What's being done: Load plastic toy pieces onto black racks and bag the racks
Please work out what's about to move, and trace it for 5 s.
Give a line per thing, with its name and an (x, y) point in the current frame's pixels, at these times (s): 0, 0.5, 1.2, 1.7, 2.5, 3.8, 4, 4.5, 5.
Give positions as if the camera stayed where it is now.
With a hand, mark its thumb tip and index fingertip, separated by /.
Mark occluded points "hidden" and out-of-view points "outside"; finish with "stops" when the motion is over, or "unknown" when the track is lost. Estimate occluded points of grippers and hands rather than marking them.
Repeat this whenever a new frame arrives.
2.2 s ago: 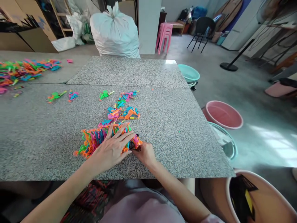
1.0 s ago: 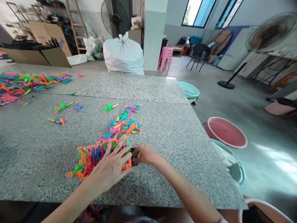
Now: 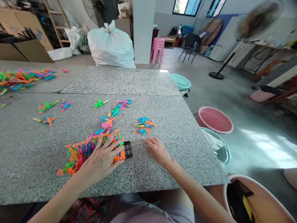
blue and orange toy gun: (148, 123) (149, 128) (152, 134) (127, 139) hidden hidden hidden hidden hidden
blue and orange toy gun: (143, 131) (143, 131) (143, 131) (143, 131) (144, 133) (126, 149) (136, 146) (124, 149) hidden
blue toy gun: (142, 121) (142, 121) (142, 121) (142, 121) (142, 121) (142, 121) (142, 121) (142, 121) (136, 125)
left hand: (122, 158)/(125, 150) (123, 158)/(125, 150) (122, 157)/(124, 150) (120, 156)/(125, 150) (123, 159)/(125, 150) (125, 158)/(129, 140) (125, 159)/(128, 138) (128, 158)/(129, 147) (123, 161)/(125, 152)
right hand: (147, 144)/(144, 141) (143, 126)/(140, 126) (155, 143)/(154, 142) (125, 143)/(122, 139) (150, 126)/(148, 128) (127, 156)/(126, 153) (128, 156)/(129, 154) (128, 157)/(125, 152) (136, 135)/(135, 134)

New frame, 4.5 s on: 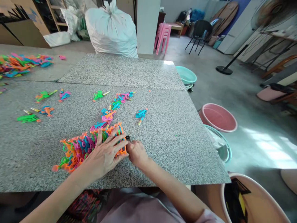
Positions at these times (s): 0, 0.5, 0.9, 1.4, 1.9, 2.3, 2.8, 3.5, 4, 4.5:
blue toy gun: (141, 115) (138, 120) (128, 134) (125, 136) hidden hidden hidden hidden hidden hidden
pink and orange toy gun: (108, 116) (108, 116) (108, 116) (108, 116) (126, 114) (137, 139) (132, 143) hidden hidden hidden
pink and orange toy gun: hidden hidden hidden hidden hidden hidden hidden hidden (134, 130) (129, 136)
left hand: (128, 154)/(130, 142) (123, 157)/(126, 147) (122, 156)/(126, 148) (123, 156)/(126, 148) (125, 154)/(127, 148) (125, 154)/(127, 147) (124, 155)/(128, 145) (123, 159)/(127, 148) (122, 157)/(128, 148) (122, 156)/(127, 147)
right hand: (129, 152)/(126, 147) (137, 130)/(136, 129) (127, 137)/(123, 134) (121, 124)/(118, 122) (127, 121)/(128, 121) (131, 148)/(133, 147) (128, 150)/(130, 145) (128, 129)/(123, 126) (143, 134)/(140, 133) (127, 140)/(124, 137)

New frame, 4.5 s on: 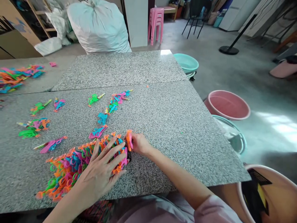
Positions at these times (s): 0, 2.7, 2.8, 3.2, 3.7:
black rack loaded with colorful toys: (87, 165) (184, 150) stops
clear plastic bag: hidden outside outside outside (171, 101)
right hand: (127, 145)/(124, 143) outside outside outside (181, 112)/(181, 113)

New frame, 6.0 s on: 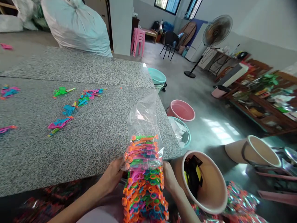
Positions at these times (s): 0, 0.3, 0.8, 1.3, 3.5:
black rack loaded with colorful toys: (145, 180) (141, 169) (144, 170) (151, 174) outside
clear plastic bag: (144, 133) (140, 131) (142, 132) (151, 161) outside
left hand: (128, 161)/(129, 171) (124, 155)/(125, 150) (126, 158)/(128, 159) (127, 186)/(132, 186) (264, 198)/(237, 198)
right hand: (152, 162)/(151, 171) (152, 157)/(151, 157) (162, 155)/(160, 149) (178, 205)/(170, 191) unknown

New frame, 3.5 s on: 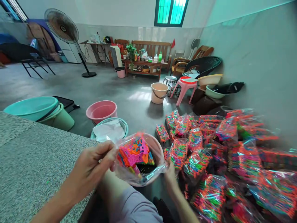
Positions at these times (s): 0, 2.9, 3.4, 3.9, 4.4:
black rack loaded with colorful toys: (136, 155) (162, 134) (164, 134) (160, 138) hidden
clear plastic bag: (138, 160) (162, 134) (164, 134) (160, 138) hidden
empty black rack: hidden hidden hidden (139, 137) (79, 189)
left hand: (117, 145)/(113, 163) (111, 143)/(108, 144) (112, 142)/(110, 144) (114, 138)/(111, 139) (60, 205)/(74, 198)

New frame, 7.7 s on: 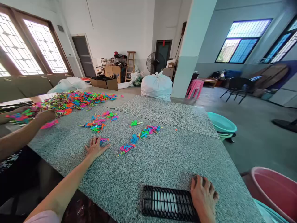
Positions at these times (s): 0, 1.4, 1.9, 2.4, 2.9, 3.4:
bunch of colorful toy guns: (100, 121) (102, 125) (127, 140) (139, 144) (130, 144) (156, 145)
left hand: (110, 145)/(101, 137) (101, 119)/(97, 117) (130, 135)/(130, 129) (152, 132)/(152, 127) (132, 141)/(128, 134) (148, 136)/(147, 129)

